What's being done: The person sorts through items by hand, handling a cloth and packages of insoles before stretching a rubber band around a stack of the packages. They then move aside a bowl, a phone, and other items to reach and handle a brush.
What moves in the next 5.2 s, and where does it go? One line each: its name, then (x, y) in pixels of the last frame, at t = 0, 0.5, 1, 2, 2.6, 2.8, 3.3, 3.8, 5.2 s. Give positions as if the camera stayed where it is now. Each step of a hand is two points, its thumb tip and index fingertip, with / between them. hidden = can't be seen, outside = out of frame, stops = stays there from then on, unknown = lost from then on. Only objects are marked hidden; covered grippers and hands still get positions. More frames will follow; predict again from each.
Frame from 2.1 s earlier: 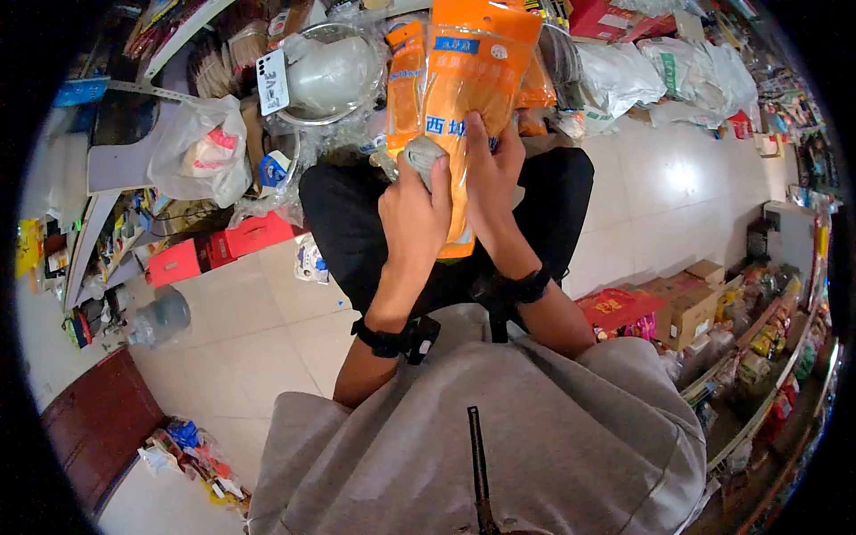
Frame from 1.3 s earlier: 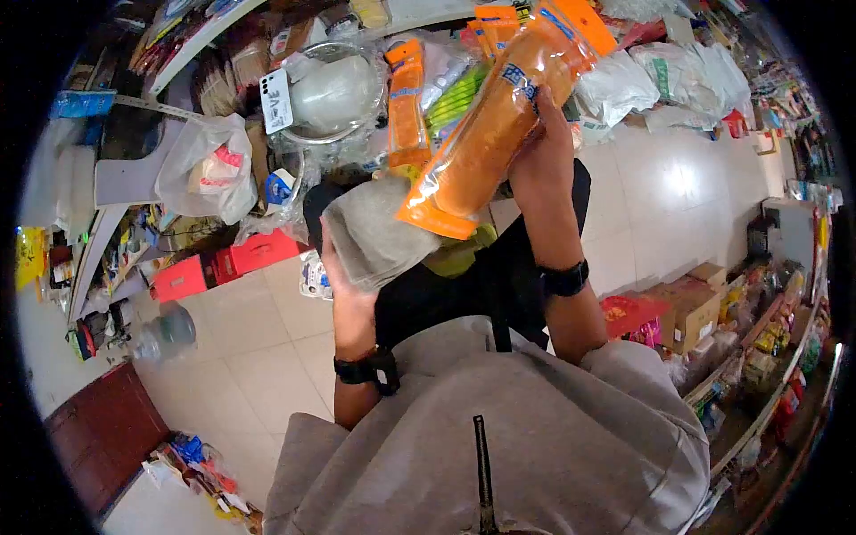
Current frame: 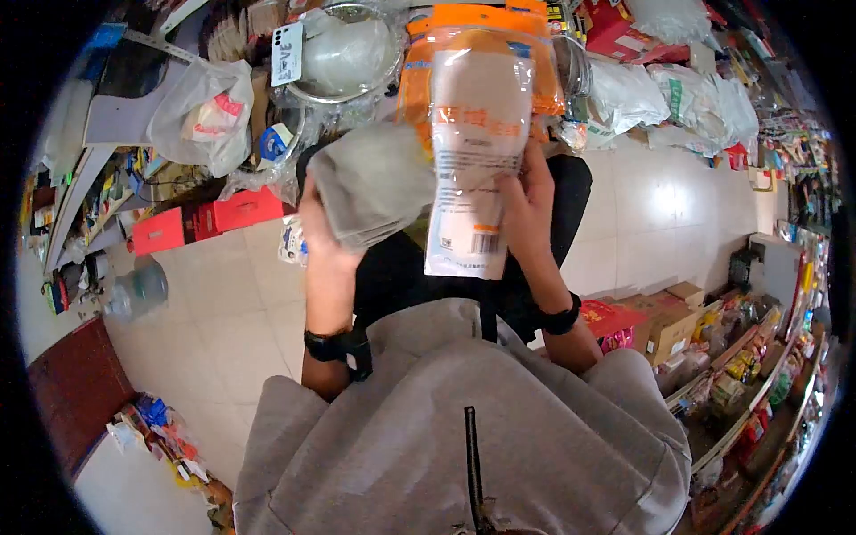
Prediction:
gray cloth: (372, 181) (417, 175) (397, 186) (320, 102) (313, 94) (312, 132) (345, 128) (340, 120) (340, 156)
orange insole package: (476, 140) (455, 114) (488, 128) (428, 138) (422, 156) (496, 135) (401, 145) (414, 184) (437, 150)
left hand: (317, 161)/(360, 143) (425, 177)/(438, 177) (412, 185)/(411, 188) (327, 94)/(373, 107) (305, 90)/(347, 111) (244, 128)/(282, 95) (424, 170)/(389, 119) (390, 135)/(366, 117) (289, 164)/(318, 123)
right hand: (504, 170)/(509, 134) (466, 146)/(484, 129) (495, 155)/(504, 139) (426, 156)/(473, 127) (441, 163)/(464, 160) (504, 132)/(522, 123) (406, 220)/(409, 158) (429, 163)/(470, 125) (457, 112)/(467, 102)

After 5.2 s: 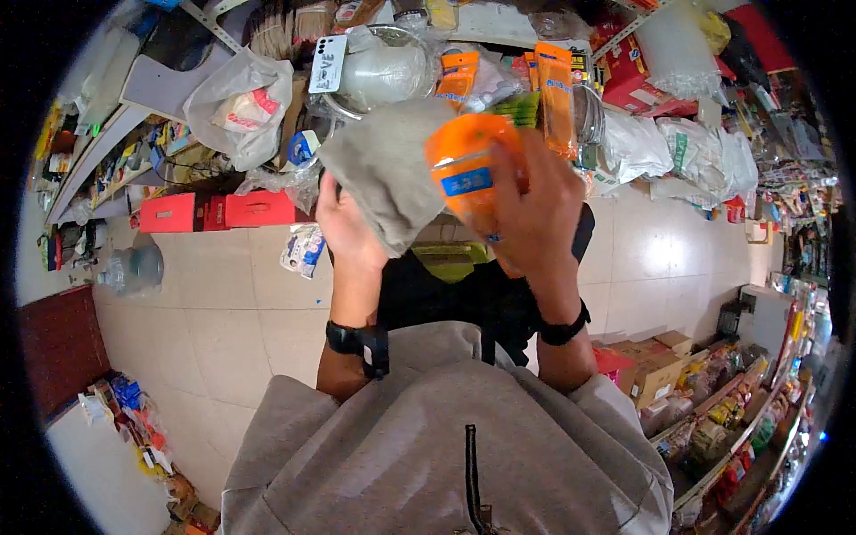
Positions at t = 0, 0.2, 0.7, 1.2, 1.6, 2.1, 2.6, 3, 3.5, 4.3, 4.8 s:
gray cloth: (385, 167) (401, 177) (359, 144) (441, 161) (379, 142) (405, 146) (413, 203) (421, 205) (381, 214) (421, 114) (406, 145)
orange insole package: (476, 177) (438, 174) (432, 198) (474, 161) (458, 160) (518, 109) (562, 93) (566, 84) (558, 86) stops
orange insole package: (456, 80) (456, 80) (456, 80) (456, 80) (456, 80) (456, 80) (456, 80) (456, 80) (440, 78) (432, 129) (484, 93)
left hand: (336, 165)/(371, 133) (357, 149)/(393, 140) (356, 137)/(378, 141) (435, 159)/(449, 148) (387, 152)/(409, 148) (384, 112)/(400, 105) (379, 192)/(395, 180) (392, 191)/(406, 174) (342, 213)/(360, 197) (408, 90)/(426, 93) (365, 133)/(391, 108)
right hand: (502, 145)/(512, 138) (459, 158)/(466, 147) (461, 172)/(471, 161) (496, 147)/(504, 147) (485, 157)/(509, 132) (565, 186)/(566, 179) (580, 115)/(577, 117) (572, 114)/(592, 112) (448, 119)/(458, 126) (470, 224)/(475, 204) (517, 120)/(522, 118)

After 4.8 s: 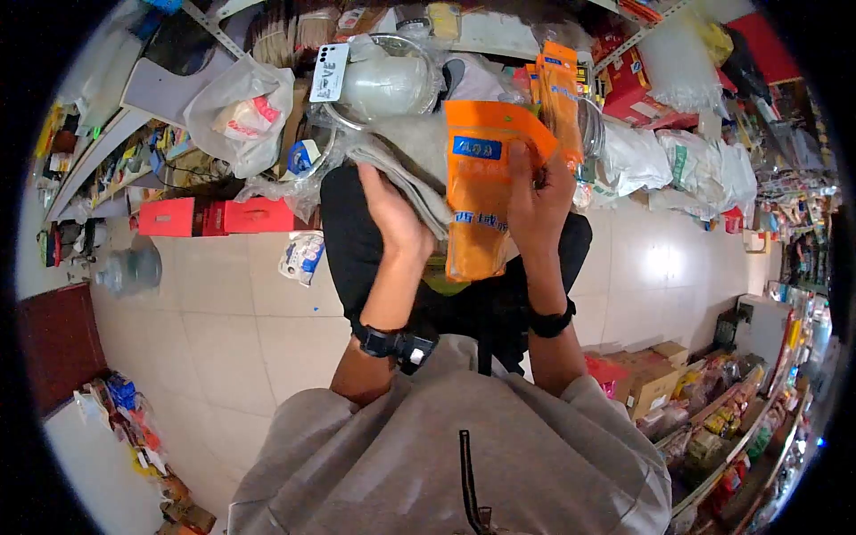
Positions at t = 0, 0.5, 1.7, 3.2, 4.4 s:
gray cloth: (405, 163) (423, 154) (417, 182) (418, 264) (405, 173)
orange insole package: (484, 187) (455, 189) (462, 210) (506, 164) (444, 234)
left hand: (365, 151)/(391, 124) (406, 133)/(418, 131) (436, 172)/(418, 171) (431, 249)/(420, 240) (371, 160)/(411, 138)
right hand: (517, 142)/(522, 138) (461, 152)/(474, 150) (497, 136)/(501, 138) (574, 65)/(560, 76) (472, 200)/(477, 176)

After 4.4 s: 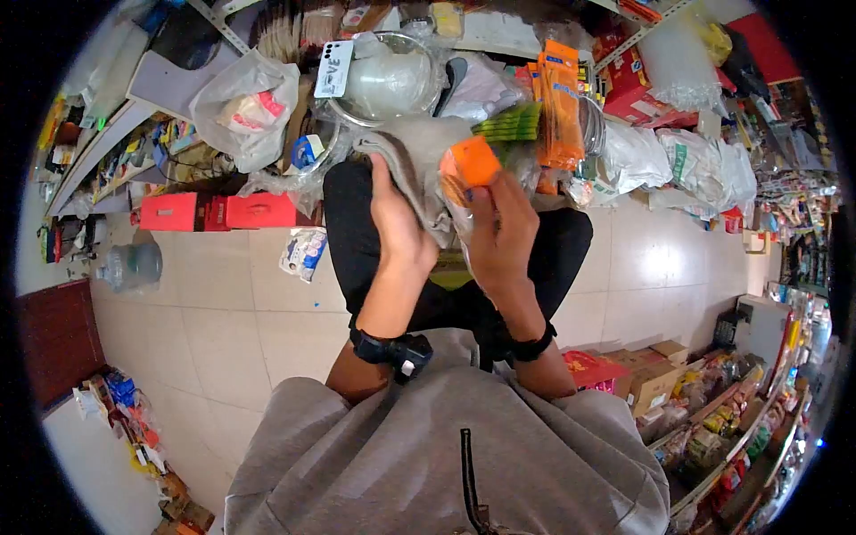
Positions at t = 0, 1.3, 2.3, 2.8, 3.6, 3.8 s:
gray cloth: (412, 163) (392, 152) (437, 208) (448, 198) (443, 229) (459, 234)
orange insole package: (467, 187) (454, 203) (479, 142) (501, 138) (545, 152) (568, 131)
left hand: (379, 149)/(417, 129) (406, 150)/(390, 142) (456, 206)/(437, 197) (460, 204)/(449, 202) (429, 200)/(444, 195) (452, 210)/(449, 207)
right hand: (477, 189)/(482, 166) (439, 177)/(462, 163) (513, 69)/(529, 75) (525, 136)/(515, 139) (561, 173)/(564, 153) (582, 130)/(591, 118)

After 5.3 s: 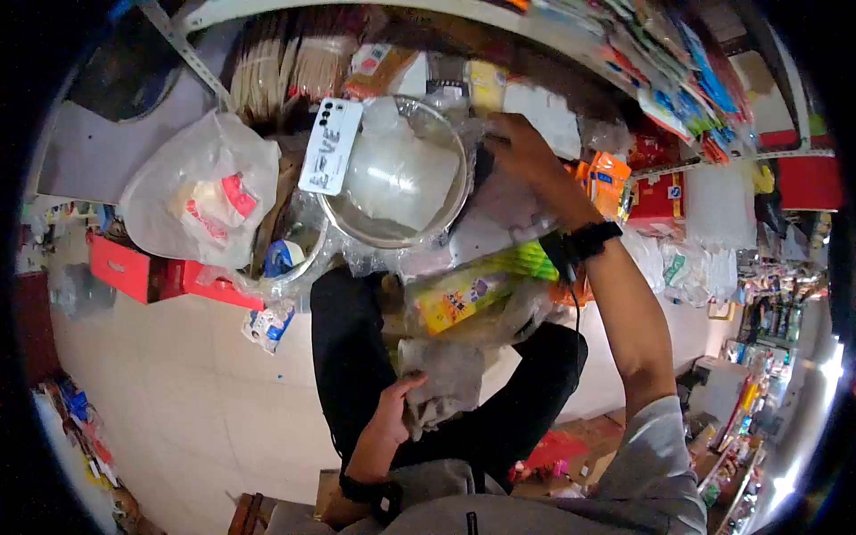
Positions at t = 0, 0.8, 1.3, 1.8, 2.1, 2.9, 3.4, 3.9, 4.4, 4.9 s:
gray cloth: (440, 380) (398, 381) (401, 369) (461, 291) stops
thin rubber band: hidden (462, 307) (486, 288) (536, 339) (525, 386) (519, 429) (518, 428) (514, 445) (506, 436) (502, 434)
left hand: (426, 371)/(430, 366) (403, 382)/(411, 365) (429, 378)/(430, 359) (481, 298)/(476, 276) (526, 392)/(526, 378) (497, 429)/(506, 427) (498, 434)/(500, 435) (508, 437)/(511, 426) (498, 435)/(496, 429) (495, 433)/(499, 431)
right hand: (494, 133)/(499, 109) (465, 315)/(473, 296) (487, 287)/(491, 282) (546, 336)/(539, 334) (536, 387)/(523, 387) (552, 420)/(541, 417) (546, 417)/(533, 410) (531, 438)/(521, 437) (529, 434)/(520, 426) (518, 438)/(509, 432)

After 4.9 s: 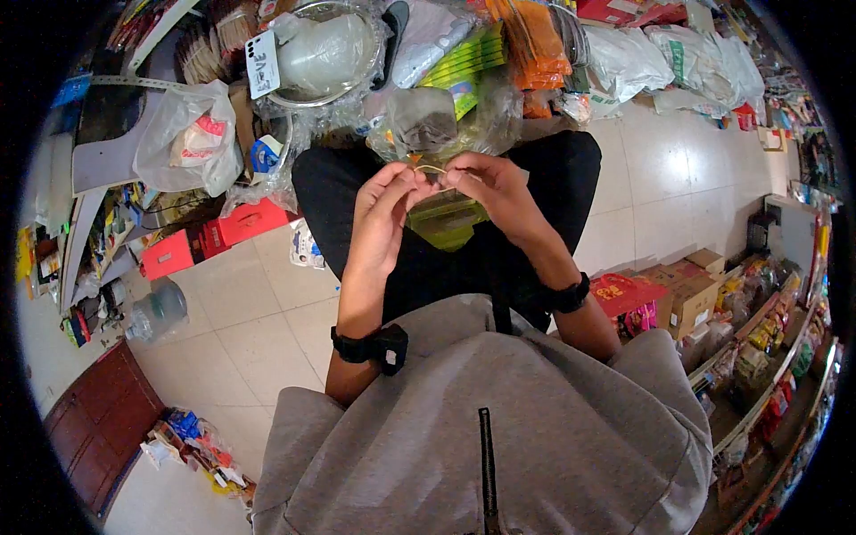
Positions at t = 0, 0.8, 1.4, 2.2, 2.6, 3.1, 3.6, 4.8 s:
thin rubber band: (431, 174) (429, 172) (423, 173) (434, 151) (439, 154) (434, 161) (432, 155) (443, 199)
stack of orange insole packages: (535, 41) (535, 41) (535, 41) (528, 26) (527, 22) (533, 34) (532, 42) (604, 108)
left hand: (413, 169)/(425, 170) (398, 160)/(414, 168) (412, 167)/(434, 158) (437, 148)/(450, 139) (442, 153)/(454, 142) (438, 156)/(447, 143) (447, 162)/(441, 130) (491, 233)/(425, 118)
right hand: (455, 176)/(447, 176) (455, 175)/(451, 174) (565, 60)/(563, 59) (556, 42)/(547, 44) (552, 36)/(541, 44) (564, 61)/(553, 62) (547, 57)/(532, 58) (640, 141)/(609, 103)

